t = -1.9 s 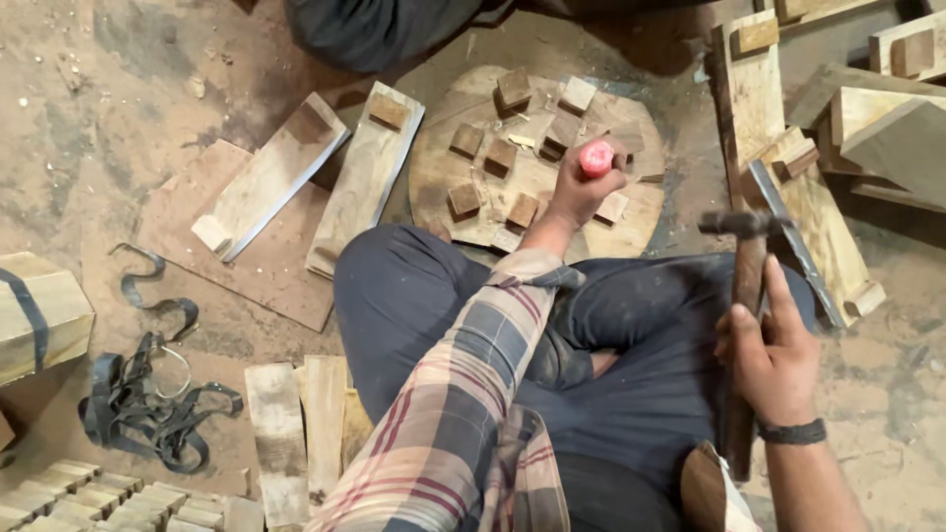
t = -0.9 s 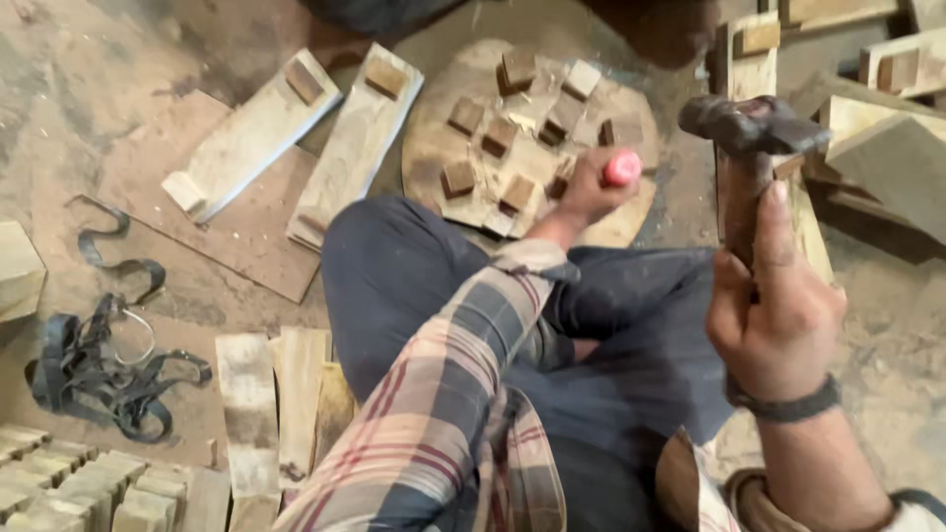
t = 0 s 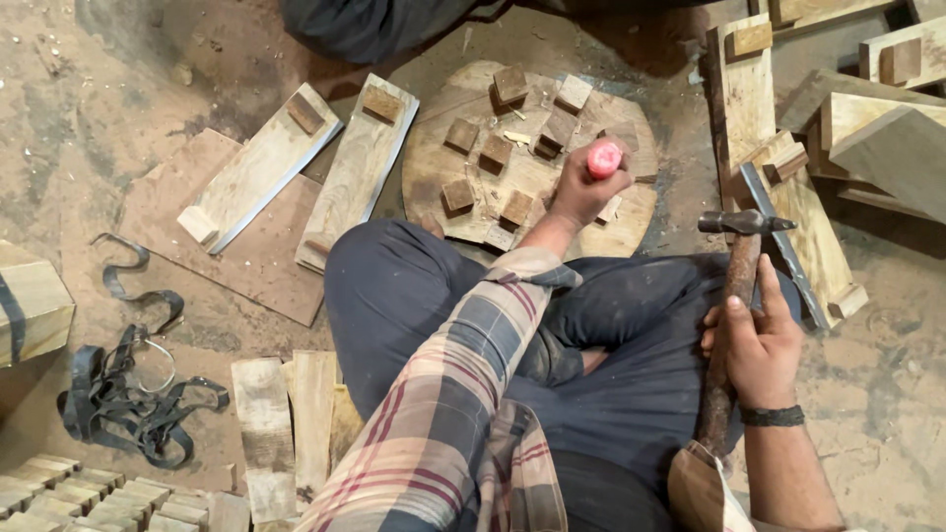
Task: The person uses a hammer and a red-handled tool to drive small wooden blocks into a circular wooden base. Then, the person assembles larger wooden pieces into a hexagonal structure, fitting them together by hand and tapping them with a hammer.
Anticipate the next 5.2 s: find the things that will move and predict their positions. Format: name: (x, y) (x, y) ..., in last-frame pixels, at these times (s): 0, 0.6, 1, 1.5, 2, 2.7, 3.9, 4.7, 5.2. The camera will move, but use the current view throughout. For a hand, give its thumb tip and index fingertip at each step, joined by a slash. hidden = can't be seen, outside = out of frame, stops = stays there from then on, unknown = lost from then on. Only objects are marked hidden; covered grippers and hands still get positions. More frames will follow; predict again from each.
hammer with wooden handle: (735, 303) (696, 220) (739, 281) (753, 304) (765, 222) (773, 290) (777, 308) (762, 123) (713, 194)
red-handled chisel: (603, 160) (625, 180) (602, 143) (606, 148) (632, 164) (616, 126) (637, 135) (643, 146) (637, 167)
left hand: (628, 179)/(625, 170) (645, 183)/(644, 157) (634, 152)/(625, 149) (643, 159)/(634, 154) (662, 175)/(650, 164) (653, 150)/(642, 139) (671, 151)/(661, 140) (673, 156)/(660, 139) (673, 177)/(664, 158)
right hand: (730, 301)/(763, 255) (682, 259)/(693, 180) (726, 302)/(767, 250) (749, 308)/(787, 263) (723, 247)/(774, 184) (759, 297)/(809, 239) (778, 310)/(808, 261) (720, 177)/(719, 73) (718, 244)/(716, 153)

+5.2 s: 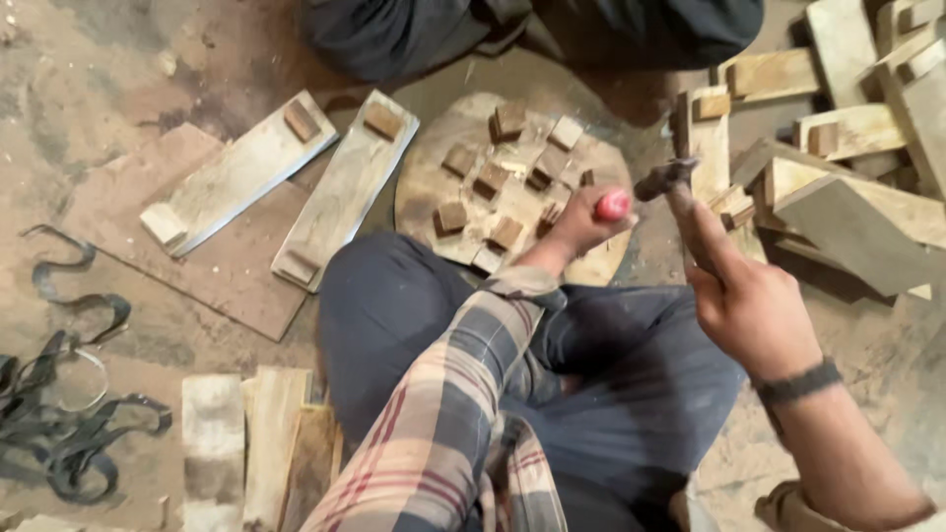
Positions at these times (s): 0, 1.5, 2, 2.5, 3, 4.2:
hammer with wooden handle: (692, 236) (716, 337) (696, 302) (722, 269) (703, 333) (695, 262)
red-handled chisel: (612, 207) (587, 198) (589, 209) (595, 213) (579, 198) (603, 211)
left hand: (644, 219)/(636, 202) (612, 220)/(616, 202) (614, 226)/(614, 209) (619, 230)/(618, 211) (605, 216)/(607, 196) (620, 226)/(622, 209)
right hand: (694, 281)/(697, 202) (711, 342)/(734, 298) (682, 342)/(723, 288) (694, 298)/(749, 237) (687, 344)/(726, 292) (679, 285)/(700, 213)

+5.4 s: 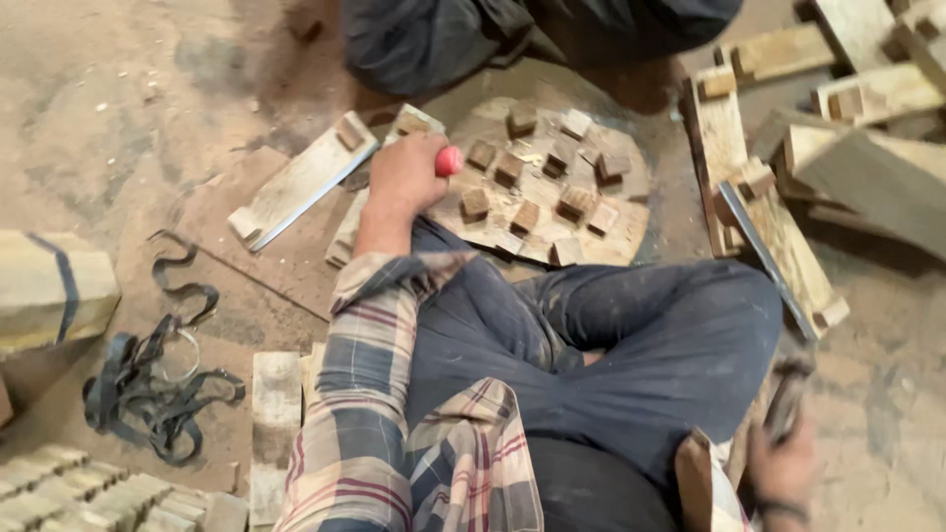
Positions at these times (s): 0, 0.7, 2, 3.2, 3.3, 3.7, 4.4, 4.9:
red-handled chisel: (446, 161) (406, 209) (405, 195) (415, 209) stops
round wooden base with blocks: (541, 183) (541, 183) (602, 173) (543, 175) stops
left hand: (444, 176)/(449, 155) (419, 206)/(412, 191) (423, 192)/(414, 181) (427, 214)/(421, 196) stops
right hand: (759, 424)/(802, 401) (585, 257)/(605, 218) (675, 149)/(668, 156) (628, 208)/(621, 175) (621, 204)/(608, 157) (646, 194)/(647, 184) (638, 194)/(642, 194) (645, 206)/(632, 184)

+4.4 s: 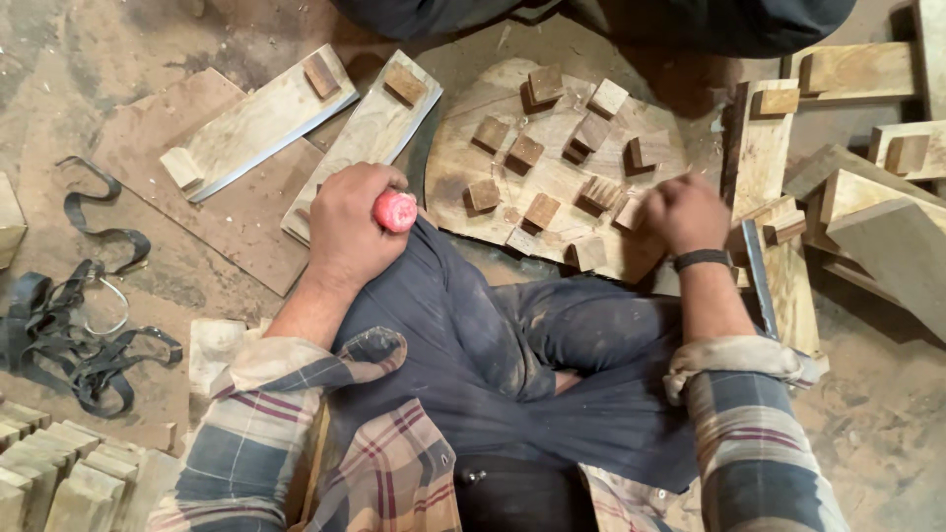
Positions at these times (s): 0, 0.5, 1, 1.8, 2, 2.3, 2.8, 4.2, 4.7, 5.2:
red-handled chisel: (393, 211) (394, 210) (396, 200) (359, 149) (312, 179) (306, 218) (295, 286) stops
round wooden base with blocks: (556, 168) (556, 168) (556, 168) (556, 168) (556, 168) (556, 168) (560, 174) (561, 174) (572, 188) (572, 188)
metal-edged plank with end blocks: (785, 288) (785, 288) (785, 288) (785, 288) (785, 288) (785, 288) (788, 268) (711, 146) (581, 95) (634, 90)
left hand: (409, 208)/(399, 187) (407, 210)/(400, 186) (408, 194)/(402, 180) (383, 159)/(367, 136) (326, 155)/(315, 158) (319, 218)/(308, 207) (466, 209)/(470, 200) (519, 180)/(516, 180) (509, 92)/(524, 54) (604, 113)/(622, 70)
right hand: (653, 197)/(657, 196) (658, 212)/(650, 184) (615, 216)/(633, 179) (728, 235)/(732, 242) (820, 370)/(803, 380) (770, 380)/(774, 379) (767, 217)/(747, 188) (803, 175)/(852, 135) (647, 84)/(650, 68) (750, 136)/(826, 87)

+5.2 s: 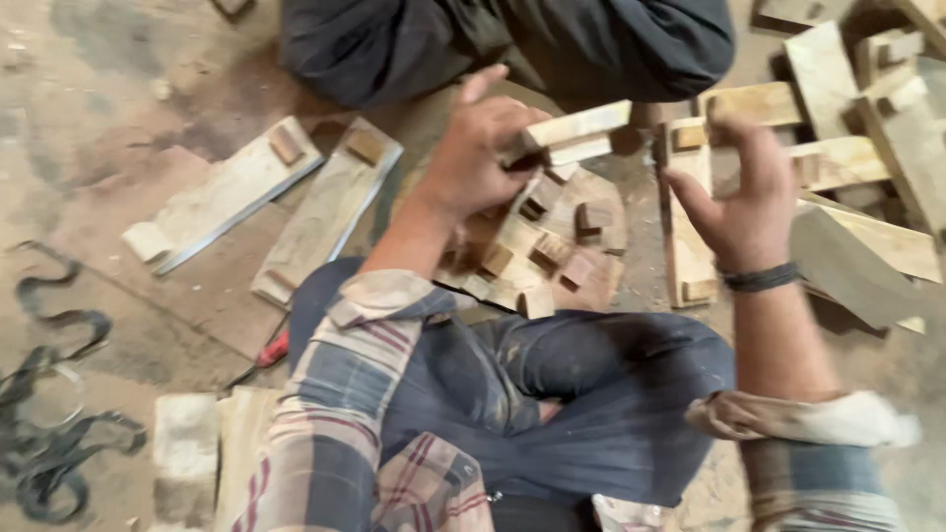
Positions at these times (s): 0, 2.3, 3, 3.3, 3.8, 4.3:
metal-edged plank with end blocks: (562, 140) (472, 178) (470, 216) (478, 171) (482, 167) (504, 156)
plain plank with dark stain: (185, 461) (159, 492) (240, 215) (430, 151) (447, 140) (473, 143)
left hand: (542, 161)/(550, 125) (191, 442)/(150, 428) (285, 49)/(359, 47) (465, 83)/(485, 124) (481, 52)/(505, 108) (502, 153)/(499, 44)
right hand: (665, 170)/(717, 126) (627, 74)/(613, 22) (593, 114)/(575, 35) (585, 138)/(577, 59) (568, 143)/(573, 54) (583, 108)/(568, 57)

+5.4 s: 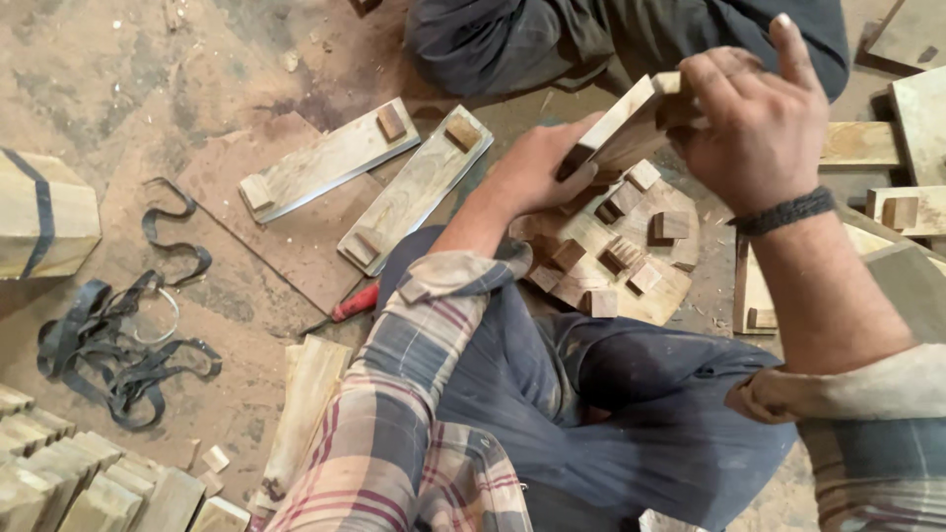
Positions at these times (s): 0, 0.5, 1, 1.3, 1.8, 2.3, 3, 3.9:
metal-edged plank with end blocks: (650, 126) (655, 127) (639, 134) (623, 143) (640, 136) (659, 111) (655, 125) (674, 125)
plain plank with dark stain: (609, 130) (608, 133) (587, 133) (582, 132) (601, 132) (606, 116) (615, 133) (625, 114)
left hand: (596, 163)/(609, 105) (587, 176)/(599, 120) (566, 182)/(577, 136) (565, 182)/(573, 133) (577, 178)/(588, 128) (588, 168)/(591, 134) (574, 181)/(590, 143) (588, 169)/(599, 146)
right hand: (687, 107)/(697, 95) (706, 107)/(697, 96) (699, 116)/(708, 108) (695, 104)/(686, 98) (696, 105)/(690, 101) (676, 106)/(687, 88) (677, 112)/(679, 83) (709, 99)/(706, 83)

